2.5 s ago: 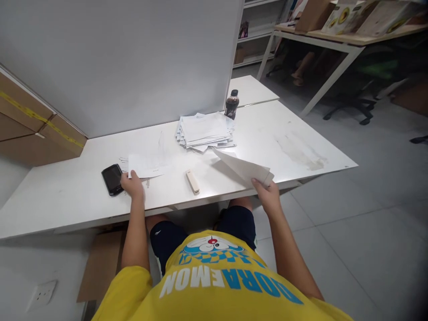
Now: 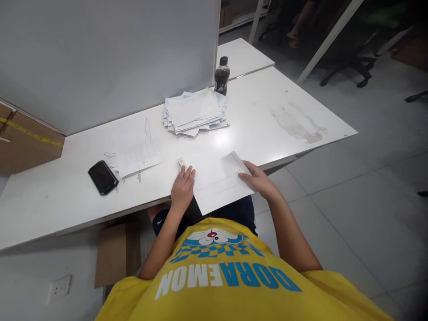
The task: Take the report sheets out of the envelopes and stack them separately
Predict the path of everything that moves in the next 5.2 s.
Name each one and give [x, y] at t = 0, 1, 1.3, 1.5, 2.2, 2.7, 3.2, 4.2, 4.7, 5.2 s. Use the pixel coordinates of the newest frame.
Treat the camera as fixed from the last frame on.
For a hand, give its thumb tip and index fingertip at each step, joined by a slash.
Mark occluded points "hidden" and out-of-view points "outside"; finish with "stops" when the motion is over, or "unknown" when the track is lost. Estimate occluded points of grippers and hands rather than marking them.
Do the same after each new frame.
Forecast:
white report sheets: [221, 183] [194, 116] stops
white report sheets: [139, 160] [139, 160] [139, 160] [139, 160] [143, 164] [154, 169] [139, 171] [125, 215] [147, 212] [149, 226]
cream stapler: [182, 167] [184, 168] [187, 175] stops
left hand: [193, 182]/[197, 172] [199, 187]/[197, 173] [165, 181]/[154, 165] [134, 176]/[128, 161] [127, 180]/[130, 179] [141, 177]/[144, 177] unknown
right hand: [240, 174]/[236, 164] [230, 111]/[233, 109] [226, 135]/[228, 131] [223, 143]/[226, 137] [227, 143]/[224, 141] [221, 148]/[219, 151] [162, 185]/[152, 171] [138, 188]/[123, 181] [173, 228]/[152, 214] [175, 215]/[162, 222]

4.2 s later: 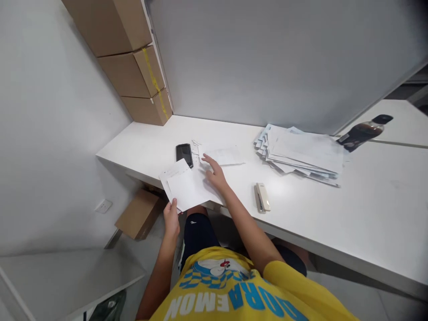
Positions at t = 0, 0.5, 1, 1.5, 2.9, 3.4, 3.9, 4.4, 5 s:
white report sheets: [189, 186] [205, 198] [205, 210] [205, 191] [205, 178] [217, 208] [271, 235] [310, 224] [306, 220]
cream stapler: [261, 198] [261, 198] [261, 198] [261, 198] [261, 198] [261, 198] [261, 198] [266, 192] [263, 187]
right hand: [208, 173]/[201, 161] [216, 227]/[207, 202] [231, 219]/[216, 216] [225, 212]/[210, 198] [233, 184]/[232, 182] [246, 215]/[241, 210] [310, 254]/[298, 242] [353, 243]/[342, 232] [357, 235]/[341, 224]

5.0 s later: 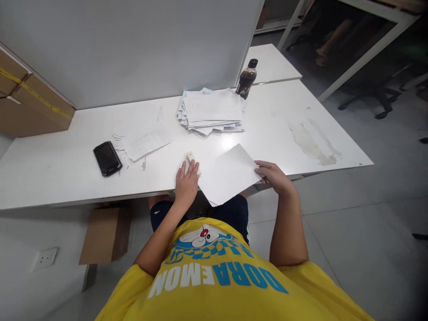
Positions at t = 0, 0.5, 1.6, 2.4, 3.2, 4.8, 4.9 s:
white report sheets: [227, 175] [230, 172] [222, 103] [213, 108] stops
white report sheets: [147, 143] [147, 143] [147, 143] [147, 142] [164, 133] [166, 129] [163, 126]
left hand: [197, 175]/[199, 163] [200, 181]/[202, 167] [206, 185]/[203, 168] [153, 155]/[150, 141] [157, 141]/[158, 131] [152, 141]/[154, 137] [149, 139]/[151, 135]
right hand: [255, 170]/[248, 166] [253, 169]/[247, 165] [243, 108]/[245, 103] [223, 149]/[232, 138] stops

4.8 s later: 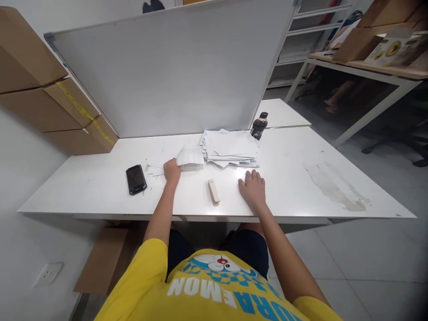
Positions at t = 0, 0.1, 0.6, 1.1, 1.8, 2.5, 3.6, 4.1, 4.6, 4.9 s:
white report sheets: [190, 157] [188, 154] [205, 193] [226, 196] [233, 200] [219, 170] [219, 164] [221, 163] [239, 224] [248, 220]
left hand: [177, 165]/[179, 163] [175, 164]/[177, 161] [187, 202]/[182, 196] unknown
right hand: [241, 179]/[248, 171] [242, 179]/[248, 172] [248, 189]/[232, 184] [239, 209]/[240, 198] [236, 213]/[237, 197] unknown

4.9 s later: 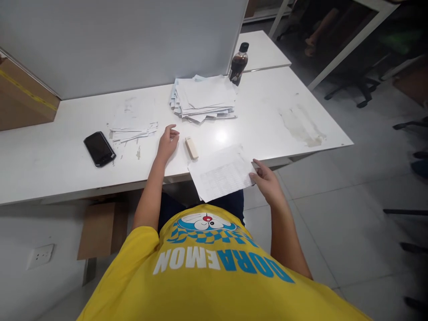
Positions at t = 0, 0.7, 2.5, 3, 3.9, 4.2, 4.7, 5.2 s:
white report sheets: [223, 172] [220, 167] [206, 96] stops
white report sheets: [134, 130] [134, 130] [134, 130] [135, 136] [159, 124] [159, 120] [130, 117] [159, 131]
left hand: [177, 137]/[176, 126] [193, 149]/[196, 144] [199, 156]/[201, 140] [150, 131]/[138, 124] [151, 137]/[149, 126] [147, 133]/[150, 132] [125, 138]/[125, 135] [140, 146]/[138, 142]
right hand: [250, 173]/[251, 160] [251, 166]/[250, 159] [239, 98]/[236, 96] [239, 116]/[234, 115] [237, 117]/[235, 114] [238, 117]/[235, 115] [241, 118]/[236, 116] [186, 122]/[178, 117]

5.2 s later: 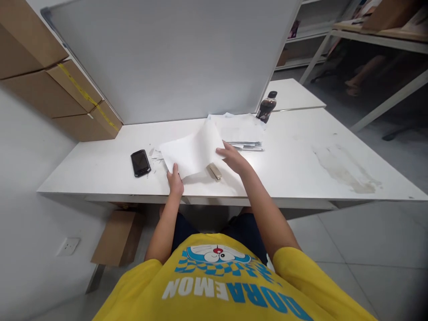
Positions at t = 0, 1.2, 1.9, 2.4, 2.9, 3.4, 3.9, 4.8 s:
white report sheets: [193, 152] [201, 157] [204, 165] [216, 180] [216, 179] [219, 171] [231, 191] [245, 190]
left hand: [174, 162]/[173, 159] [179, 159]/[177, 153] [182, 167]/[184, 167] [194, 168]/[199, 164] [196, 175]/[190, 161] [198, 175]/[194, 168] [187, 182]/[187, 182] [217, 178]/[221, 171]
right hand: [217, 148]/[210, 143] [223, 160]/[219, 151] [225, 164]/[225, 148] [239, 179]/[242, 169] [243, 171]/[244, 174] [239, 176]/[241, 171] [258, 194]/[260, 182] [269, 189]/[269, 176]

